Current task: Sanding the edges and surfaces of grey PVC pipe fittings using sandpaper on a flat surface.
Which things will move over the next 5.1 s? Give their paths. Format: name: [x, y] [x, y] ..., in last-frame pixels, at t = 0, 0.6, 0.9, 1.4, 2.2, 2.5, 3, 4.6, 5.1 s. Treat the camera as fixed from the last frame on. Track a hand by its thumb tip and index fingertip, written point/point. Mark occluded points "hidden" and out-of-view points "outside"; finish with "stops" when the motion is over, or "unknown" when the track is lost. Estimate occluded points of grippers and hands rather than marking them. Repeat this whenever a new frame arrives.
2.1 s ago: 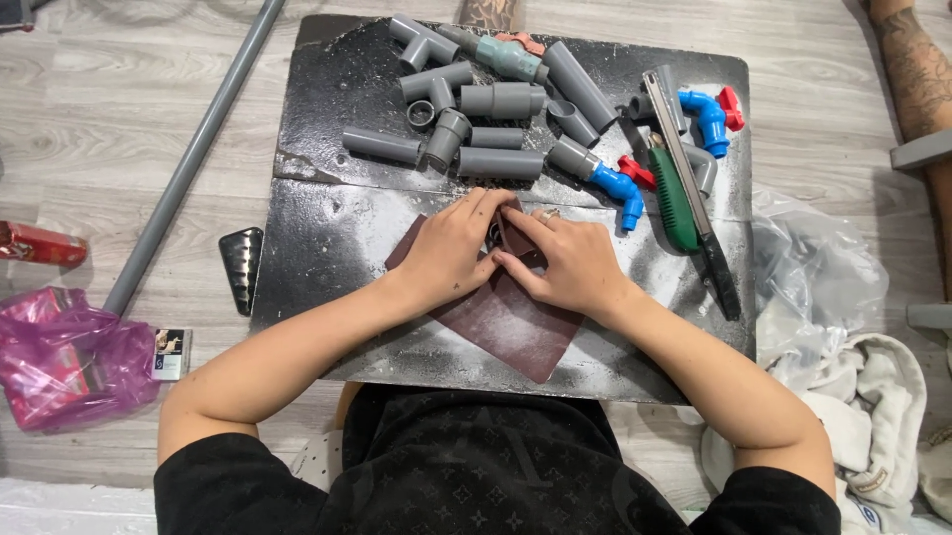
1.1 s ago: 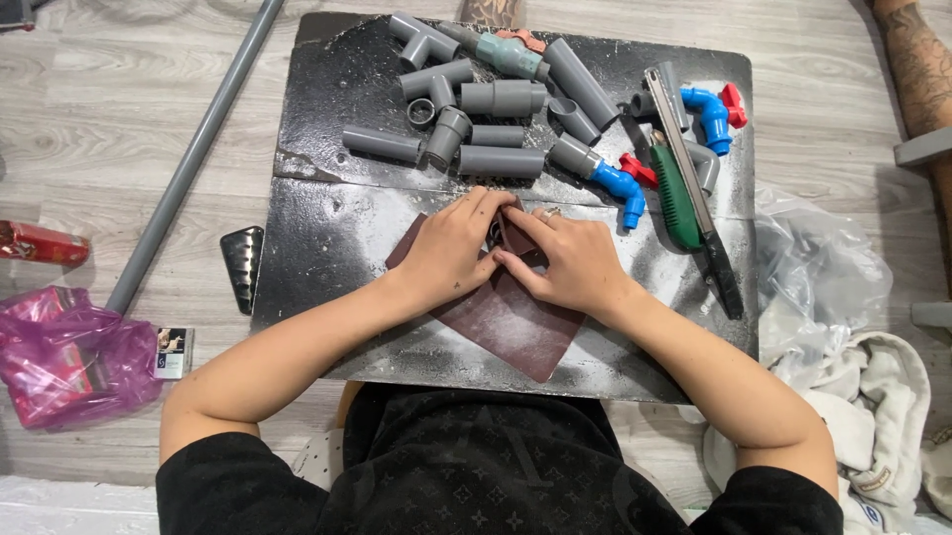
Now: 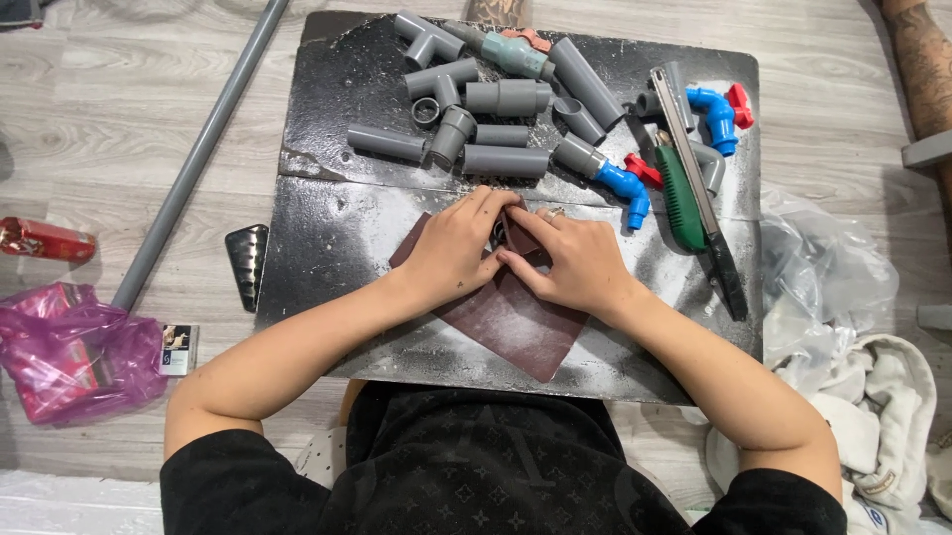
left hand: [496, 254]/[515, 201] [496, 253]/[514, 199] [494, 240]/[511, 180] [482, 237]/[516, 196] [494, 211]/[513, 195] [529, 237]/[544, 223] [526, 303]/[510, 276] [399, 481]/[425, 460] [429, 454]/[447, 428]
right hand: [505, 253]/[513, 216] [505, 254]/[510, 216] [508, 251]/[511, 210] [545, 208]/[536, 202] [550, 228]/[533, 172] [531, 275]/[497, 249] [540, 276]/[510, 291] unknown

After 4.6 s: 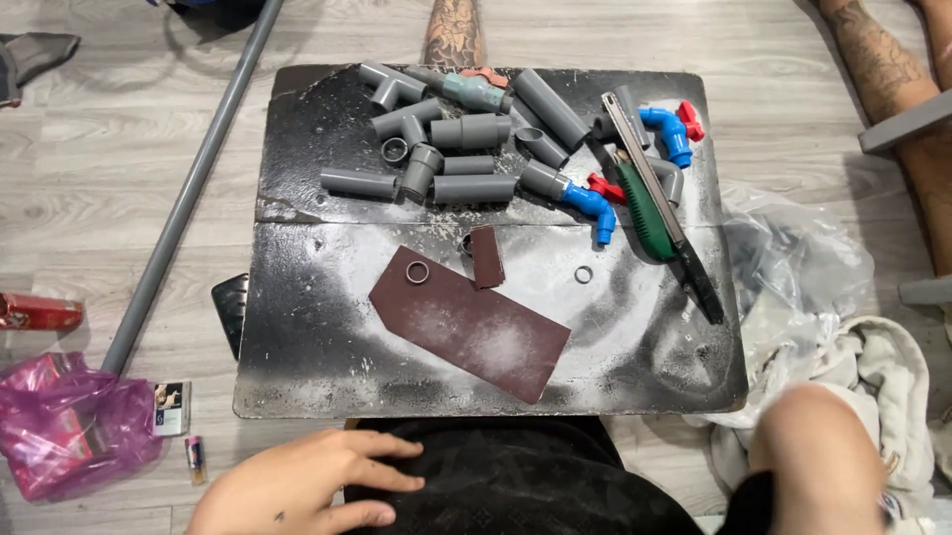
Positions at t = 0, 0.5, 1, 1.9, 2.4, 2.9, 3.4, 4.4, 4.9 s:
small folded piece of brown sandpaper: [486, 257] [486, 257] [486, 257] [490, 259] [500, 222] [499, 223] [499, 221] [491, 226] [491, 221]
thin grey PVC ring: [469, 245] [469, 245] [469, 245] [471, 245] [449, 242] [448, 245] [444, 247] [472, 242] [472, 236]
left hand: [385, 518]/[412, 494] [411, 487]/[432, 458] [424, 373]/[438, 373] [469, 252]/[489, 207] [468, 237]/[464, 191] [469, 238]/[458, 186] [470, 242]/[442, 177] [471, 250]/[457, 188] [475, 243]/[452, 180]

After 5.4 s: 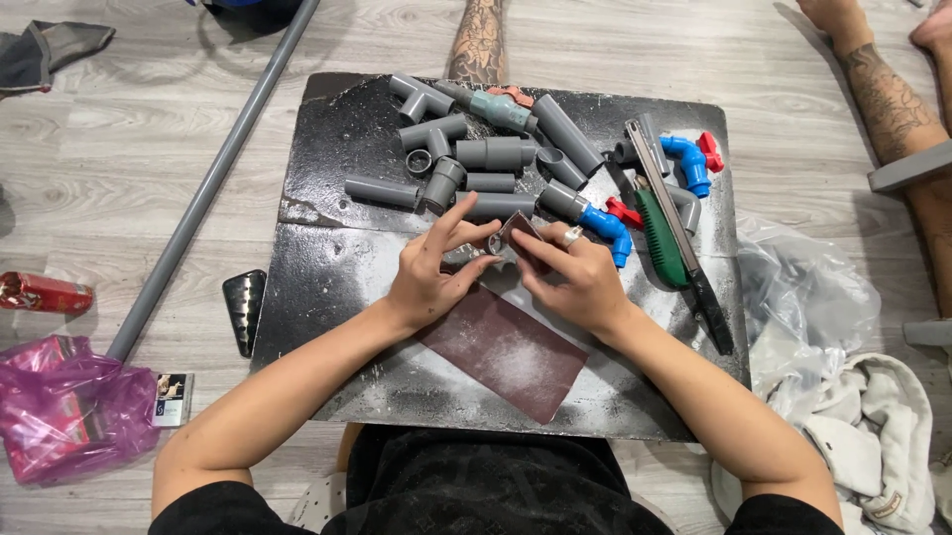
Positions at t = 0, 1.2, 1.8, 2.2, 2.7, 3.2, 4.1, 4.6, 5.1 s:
small folded piece of brown sandpaper: [521, 233] [522, 255] [525, 262] [521, 265] [520, 266] stops
thin grey PVC ring: [495, 244] [494, 240] [506, 252] [502, 249] [507, 260] [505, 269] [506, 270] stops
left hand: [493, 250]/[473, 191] [500, 252]/[472, 186] [506, 264]/[480, 203] [503, 261]/[475, 203] [507, 271]/[481, 225] [508, 274]/[480, 242] [507, 275]/[486, 242] [512, 279]/[492, 248] [518, 282]/[501, 251]
right hand: [521, 257]/[515, 236] [512, 270]/[510, 238] [514, 274]/[514, 242] [517, 277]/[513, 239] [528, 269]/[508, 241] [528, 273]/[506, 246] stops

